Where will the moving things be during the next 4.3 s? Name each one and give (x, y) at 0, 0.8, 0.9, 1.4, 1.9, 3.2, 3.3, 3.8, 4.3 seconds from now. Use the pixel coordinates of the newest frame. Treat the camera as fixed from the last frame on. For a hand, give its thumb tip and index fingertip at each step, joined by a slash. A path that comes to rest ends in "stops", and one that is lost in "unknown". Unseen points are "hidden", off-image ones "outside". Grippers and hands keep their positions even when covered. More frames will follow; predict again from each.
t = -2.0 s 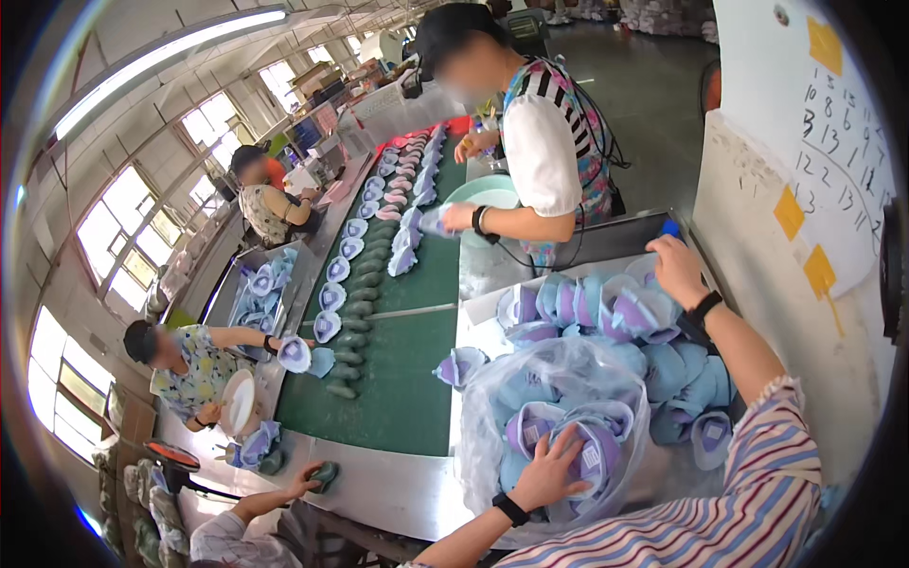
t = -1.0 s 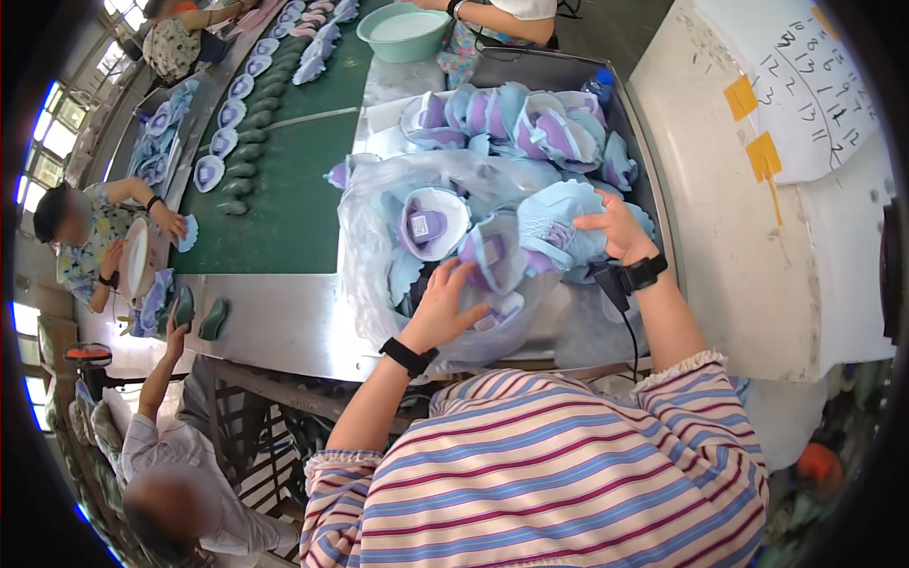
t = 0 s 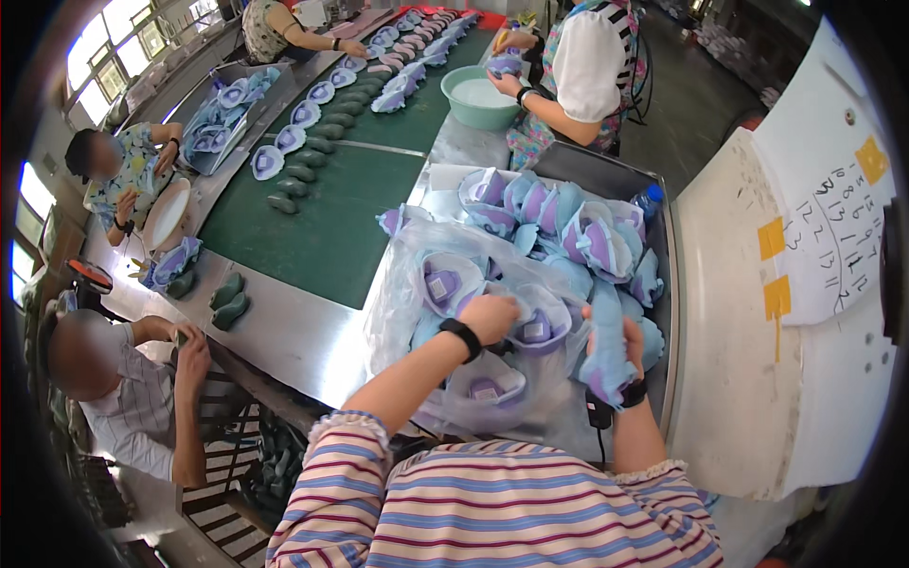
blue and purple shoe upper: (606, 344) (493, 312) (467, 287) (371, 276) (409, 306) hidden hidden hidden hidden
blue and purple shoe upper: (540, 324) (540, 324) (540, 324) (548, 317) (446, 332) hidden hidden hidden hidden
left hand: (504, 324)/(508, 318) (461, 317)/(465, 301) (444, 285)/(439, 283) (356, 299)/(367, 282) (386, 313)/(384, 304) (427, 349)/(421, 332) (394, 337)/(389, 321) (422, 294)/(418, 279) (424, 303)/(430, 286)
right hand: (620, 316)/(592, 310) (510, 295)/(500, 267) (505, 264)/(503, 242) (555, 348)/(549, 330) (458, 298)/(445, 292) (490, 283)/(463, 258) (492, 293)/(475, 259) (507, 290)/(495, 260) (468, 304)/(460, 283)

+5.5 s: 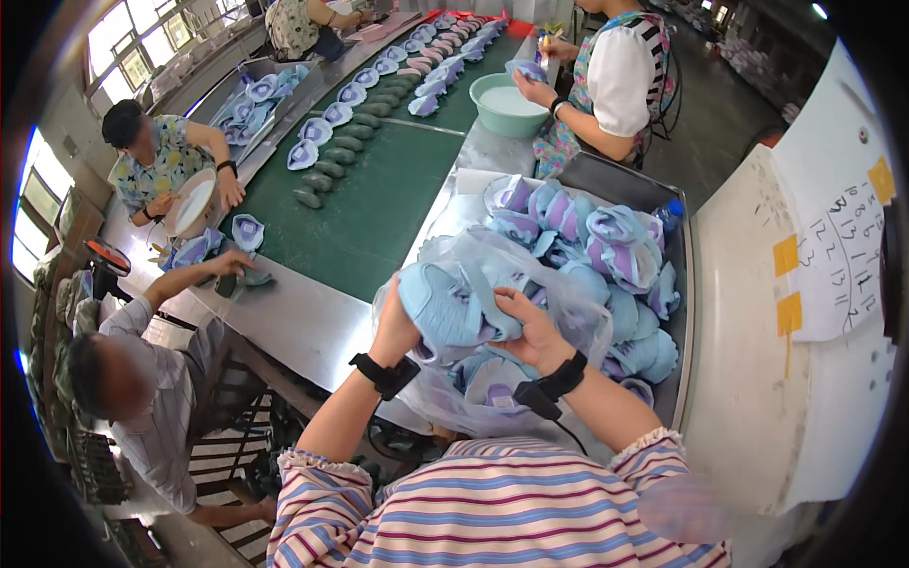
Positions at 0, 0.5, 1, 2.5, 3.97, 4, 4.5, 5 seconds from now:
stack of blue shoe uppers: (445, 305) (447, 328) (386, 294) (480, 229) (257, 189) (254, 179) (272, 173) (272, 173)
blue shoe upper with strap: (490, 305) (481, 371) (566, 384) (658, 310) hidden hidden hidden hidden
left hand: (436, 298)/(430, 270) (456, 359)/(458, 331) (380, 299)/(383, 285) (436, 243)/(431, 219) (255, 195)/(244, 204) (245, 182)/(233, 194) (449, 378)/(467, 350) (513, 358)/(503, 318)
right hand: (499, 297)/(492, 293) (495, 366)/(510, 284) (584, 358)/(550, 313) (671, 325)/(680, 294) (454, 357)/(447, 345) (454, 360)/(447, 347) (528, 293)/(525, 271) (528, 335)/(523, 306)

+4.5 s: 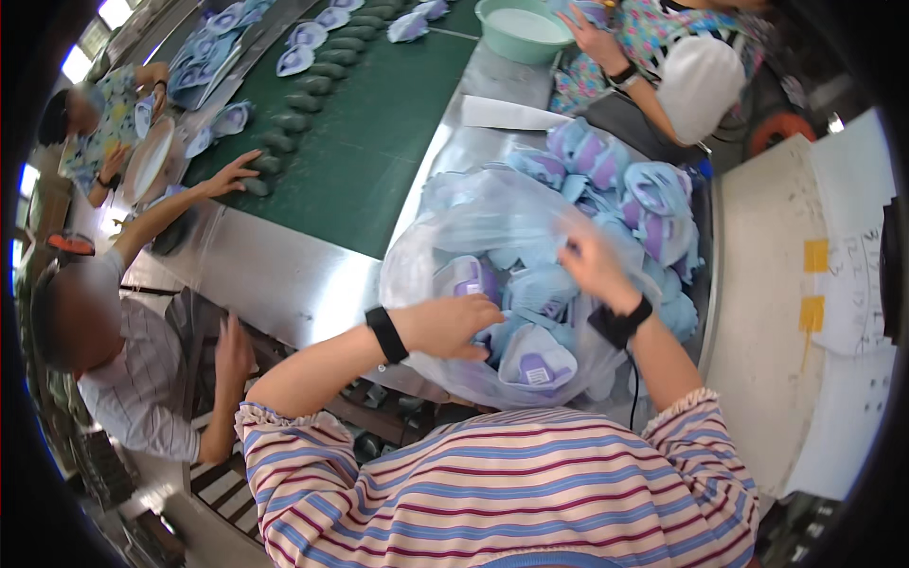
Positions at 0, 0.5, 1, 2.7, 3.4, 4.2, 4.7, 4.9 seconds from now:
stack of blue shoe uppers: hidden hidden (486, 264) (416, 204) (220, 135) stops
left hand: (479, 350)/(497, 317) (537, 316)/(526, 271) (492, 293)/(485, 264) (401, 217)/(385, 200) (355, 159)/(363, 154) (483, 265)/(488, 217) (527, 250)/(523, 216) (519, 249)/(519, 220)
right hand: (563, 249)/(559, 223) (561, 296)/(555, 262) (550, 261)/(548, 206) (538, 272)/(538, 226) (529, 303)/(521, 288) (537, 248)/(542, 219) (562, 252)/(559, 220) (588, 266)/(576, 252)

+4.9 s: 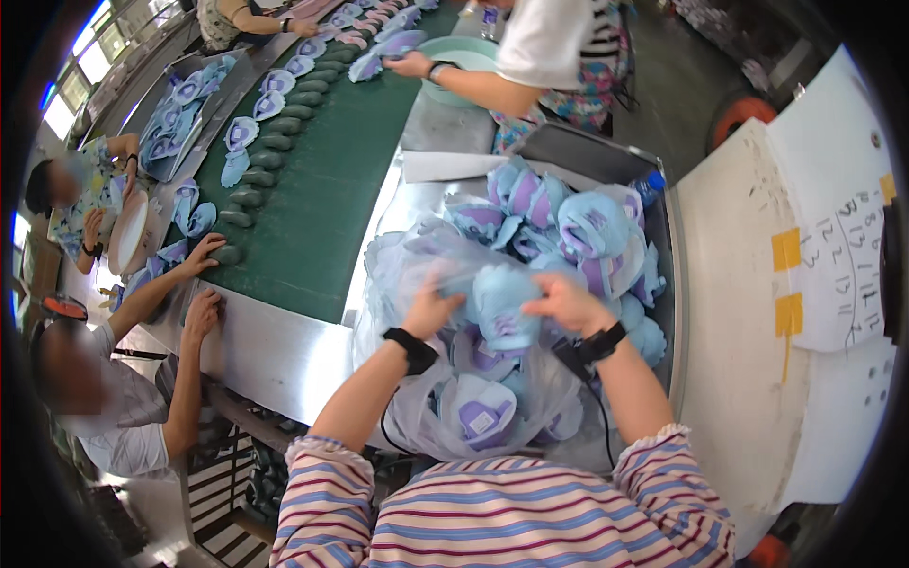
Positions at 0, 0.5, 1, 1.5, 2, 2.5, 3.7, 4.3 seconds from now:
clear plastic bag: (469, 355) (469, 355) (469, 355) (469, 355) (469, 355) (449, 334) (432, 351) (438, 360)
stack of blue shoe uppers: (506, 305) (464, 363) (237, 280) (171, 247) (176, 220) (176, 220) (176, 220) hidden
blue shoe upper with strap: hidden hidden hidden hidden hidden hidden (505, 299) (483, 359)
left hand: (459, 299)/(454, 270) (444, 351)/(451, 326) (235, 259)/(228, 251) (182, 239)/(175, 235) (417, 361)/(425, 336) (410, 303)/(408, 257) (379, 323)/(404, 314) (388, 339)/(390, 328)
right hand: (523, 309)/(511, 295) (499, 327)/(484, 316) (521, 305)/(518, 287) (477, 377)/(462, 356) (460, 275)/(445, 246) (450, 319)/(441, 301) (502, 280)/(490, 269) (486, 352)/(479, 326)

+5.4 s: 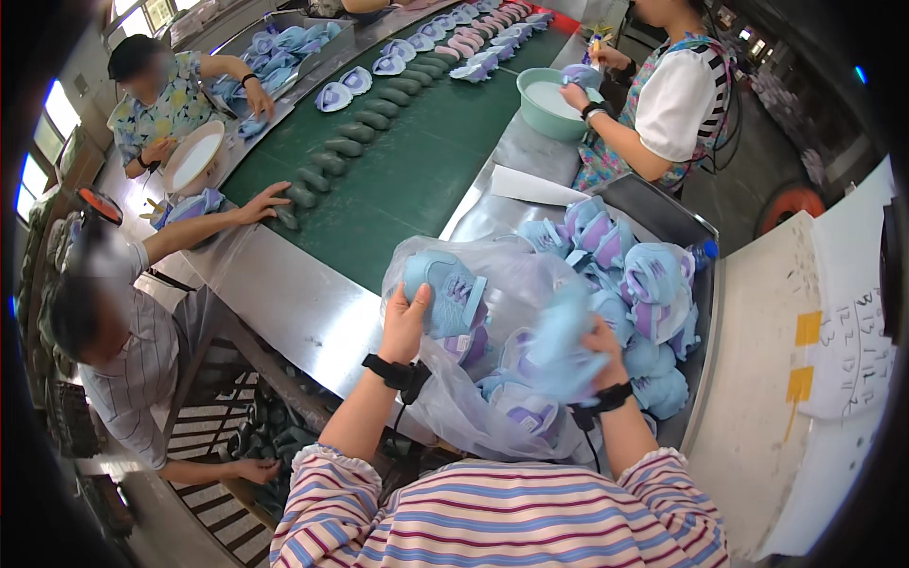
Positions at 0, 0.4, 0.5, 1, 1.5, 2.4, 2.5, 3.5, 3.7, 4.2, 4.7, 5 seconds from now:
clear plastic bag: (490, 348) (490, 348) (490, 348) (490, 348) (490, 348) (490, 348) (490, 348) (490, 348) (490, 348) (490, 348) (491, 359) (494, 366)
blue and purple shoe upper: (445, 294) (481, 297) (486, 307) (486, 287) (516, 292) (450, 192) stops
blue shoe upper with strap: (564, 345) (515, 386) (522, 394) (541, 387) (554, 370) (502, 340) (483, 345) (492, 301) (549, 259) (550, 271) stops
blue and purple shoe upper: hidden hidden hidden hidden (437, 306) (444, 285) (454, 307) (404, 284) (384, 276) (243, 159) (269, 165) (269, 165)
left hand: (431, 288)/(438, 277) (494, 351)/(506, 323) (491, 369)/(511, 338) (456, 313)/(436, 267) (492, 308)/(495, 290) (432, 313)/(440, 296) (443, 335)/(445, 335) (407, 306)/(394, 291) (376, 284)/(368, 277) (232, 171)/(228, 173) (471, 410)/(484, 382) (484, 409)/(496, 369)
right hand: (581, 336)/(568, 320) (532, 372)/(538, 356) (537, 381)/(536, 363) (546, 363)/(529, 334) (565, 355)/(540, 332) (519, 318)/(502, 316) (494, 316)/(481, 314) (548, 300)/(516, 283) (581, 277)/(563, 263) (566, 300)/(577, 276) (555, 333)/(549, 310) (547, 373)/(528, 352)

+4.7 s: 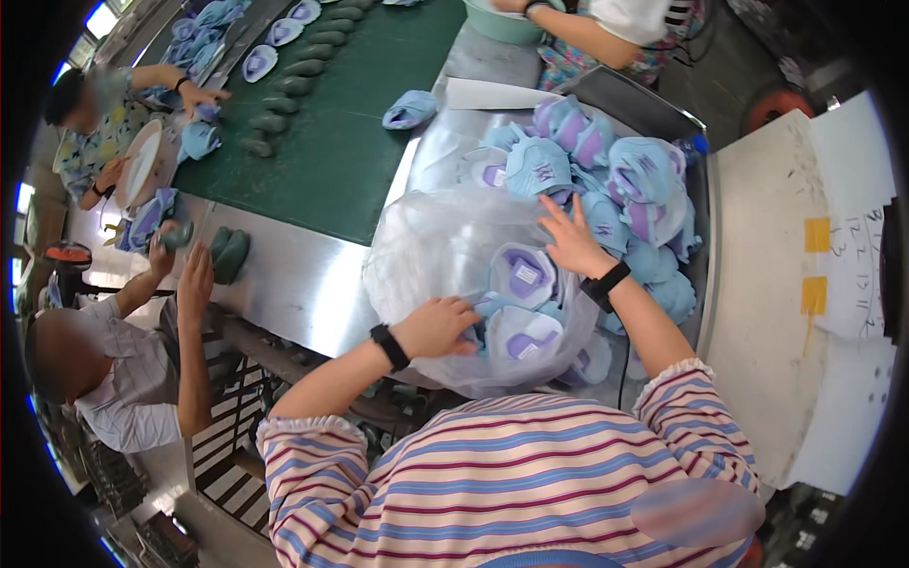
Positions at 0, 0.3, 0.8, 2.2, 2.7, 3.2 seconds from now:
clear plastic bag: (480, 291) (485, 298) (481, 300) (470, 308) stops
blue and purple shoe upper: (523, 341) (523, 341) (499, 330) (520, 364) (509, 347) (491, 350)
left hand: (470, 348)/(478, 315) (483, 345)/(489, 299) (459, 313)/(464, 284) (396, 399)/(394, 389) (423, 350)/(434, 319) (451, 344)/(443, 326)
right hand: (548, 249)/(538, 225) (546, 294)/(522, 273) (546, 358)/(530, 313) (542, 366)/(508, 330) (529, 343)/(508, 301) (513, 330)/(490, 302)

